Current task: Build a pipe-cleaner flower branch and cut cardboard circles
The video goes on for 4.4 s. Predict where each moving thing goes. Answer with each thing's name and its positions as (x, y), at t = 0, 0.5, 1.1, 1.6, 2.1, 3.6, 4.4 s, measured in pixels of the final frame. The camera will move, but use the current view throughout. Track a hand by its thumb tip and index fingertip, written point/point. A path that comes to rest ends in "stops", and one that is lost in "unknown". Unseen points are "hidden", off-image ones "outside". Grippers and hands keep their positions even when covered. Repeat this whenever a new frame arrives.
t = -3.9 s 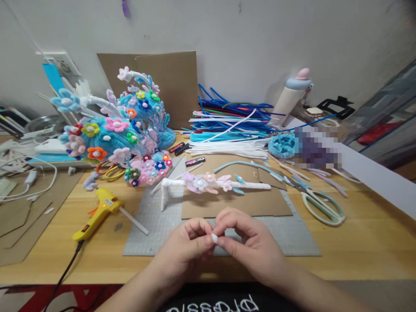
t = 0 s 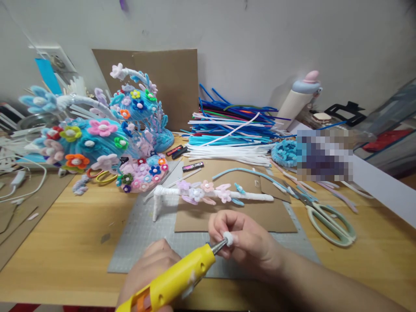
small white pipe-cleaner ball: (228, 237) (228, 235) (245, 187) (191, 176) hidden hidden (179, 192)
yellow hot glue gun: hidden (169, 281) (92, 230) (88, 232) stops
right hand: (223, 241)/(227, 240) (222, 237)/(227, 239) (243, 188)/(242, 193) (196, 178)/(195, 178) (186, 181)/(184, 183) (186, 183)/(185, 186) (216, 250)/(218, 249)

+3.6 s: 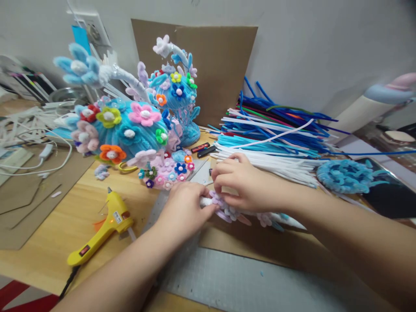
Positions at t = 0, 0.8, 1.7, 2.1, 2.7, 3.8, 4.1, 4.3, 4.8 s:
small white pipe-cleaner ball: hidden (216, 203) (246, 238) (285, 278) (263, 294) (262, 295) (265, 301) (265, 301) (288, 302)
white pipe-cleaner flower branch: (238, 212) (253, 212) (287, 208) (306, 223) (282, 239) (277, 242) (277, 242) (279, 244) (302, 235)
left hand: (215, 204)/(212, 201) (210, 214)/(207, 213) (248, 263)/(245, 255) (278, 282)/(258, 259) outside/(272, 296) outside/(269, 305) outside/(269, 301) outside/(267, 303) (265, 290)/(245, 273)
right hand: (223, 192)/(221, 194) (271, 299)/(268, 294) (306, 217)/(291, 205) (322, 234)/(314, 225) (291, 244)/(272, 228) (289, 249)/(273, 235) (288, 249)/(275, 235) (291, 252)/(275, 237) (317, 245)/(303, 234)

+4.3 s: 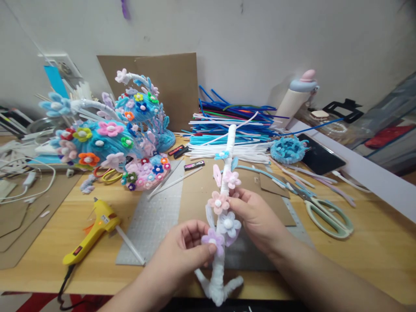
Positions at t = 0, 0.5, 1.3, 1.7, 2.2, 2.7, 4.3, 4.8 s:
small white pipe-cleaner ball: (213, 242) (218, 232) (250, 246) (268, 254) (264, 252) (269, 265) (255, 268) (262, 267)
white pipe-cleaner flower branch: (222, 204) (229, 191) (220, 171) (244, 205) (234, 214) (239, 226) (236, 232) (239, 229)
left hand: (225, 247)/(212, 241) (199, 226)/(197, 227) (195, 181)/(193, 176) (196, 174)/(194, 163) (184, 182)/(188, 174) (199, 194)/(198, 191) (201, 199)/(203, 192) (201, 199)/(202, 193)
right hand: (218, 201)/(215, 198) (226, 190)/(224, 188) (217, 175)/(218, 174) (238, 208)/(238, 205) (231, 215)/(228, 217) (232, 223)/(233, 227) (247, 209)/(252, 213) (277, 278)/(277, 290)

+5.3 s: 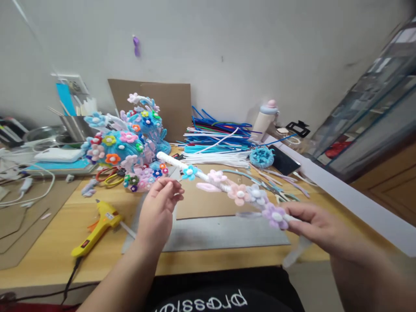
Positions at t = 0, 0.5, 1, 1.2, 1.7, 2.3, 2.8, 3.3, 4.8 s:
white pipe-cleaner flower branch: (239, 193) (219, 194) (218, 177) (212, 174) (215, 173) (221, 167) (219, 168) (218, 169) (217, 165)
left hand: (172, 182)/(174, 183) (146, 180)/(156, 167) (189, 152)/(190, 144) (205, 158)/(205, 150) (221, 155)/(215, 151) (225, 157)/(219, 155) (226, 156)/(221, 156) (226, 157)/(223, 157) (224, 152)/(218, 155)
right hand: (279, 219)/(280, 229) (247, 226)/(235, 227) (205, 201)/(201, 200) (204, 203)/(199, 200) (204, 203)/(199, 200) (241, 156)/(236, 150) (227, 152)/(222, 156) (226, 154)/(223, 157) (229, 152)/(226, 155)

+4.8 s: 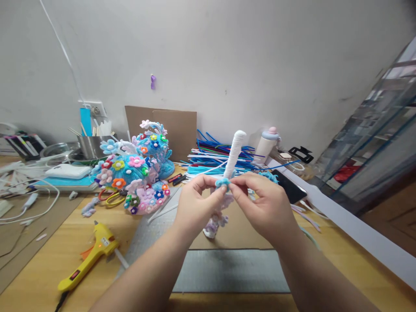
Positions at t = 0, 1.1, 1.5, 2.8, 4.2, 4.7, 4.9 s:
left hand: (228, 186)/(223, 187) (207, 233)/(206, 224) (218, 231)/(210, 219) (217, 226)/(216, 221) (213, 224)/(199, 197) (260, 153)/(246, 161) (263, 152)/(246, 167)
right hand: (234, 186)/(231, 188) (227, 203)/(226, 194) (226, 202)/(226, 194) (224, 222)/(223, 221) unknown

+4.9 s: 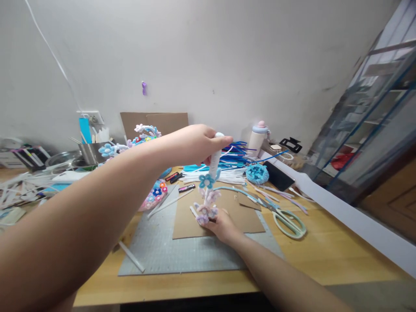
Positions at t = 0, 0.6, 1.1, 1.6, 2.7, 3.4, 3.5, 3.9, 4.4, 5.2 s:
white pipe-cleaner flower branch: (210, 194) (213, 194) (211, 189) (210, 182) (219, 179) (214, 187) (214, 186) (214, 181) (219, 181) (211, 186)
left hand: (232, 143)/(217, 157) (209, 138)/(208, 155) (196, 140)/(199, 149) (191, 136)/(187, 150) (194, 146)/(199, 157) (186, 155)/(187, 171) (185, 156)/(186, 173) (191, 152)/(195, 164) (190, 167)/(201, 176) (181, 159)/(186, 176)
right hand: (200, 223)/(198, 219) (200, 222)/(199, 221) (201, 223)/(201, 223) (213, 211)/(210, 213) (214, 215)/(214, 210) (213, 215)/(214, 211) (214, 216)/(213, 213) (214, 215)/(215, 212) (213, 215)/(216, 209) (213, 216)/(212, 214)

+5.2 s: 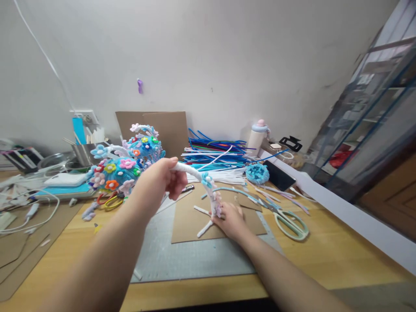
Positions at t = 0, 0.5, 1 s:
white pipe-cleaner flower branch: (211, 188) (223, 180) (209, 177)
left hand: (179, 161)/(184, 179) (200, 199)/(198, 195) (210, 227)/(212, 215)

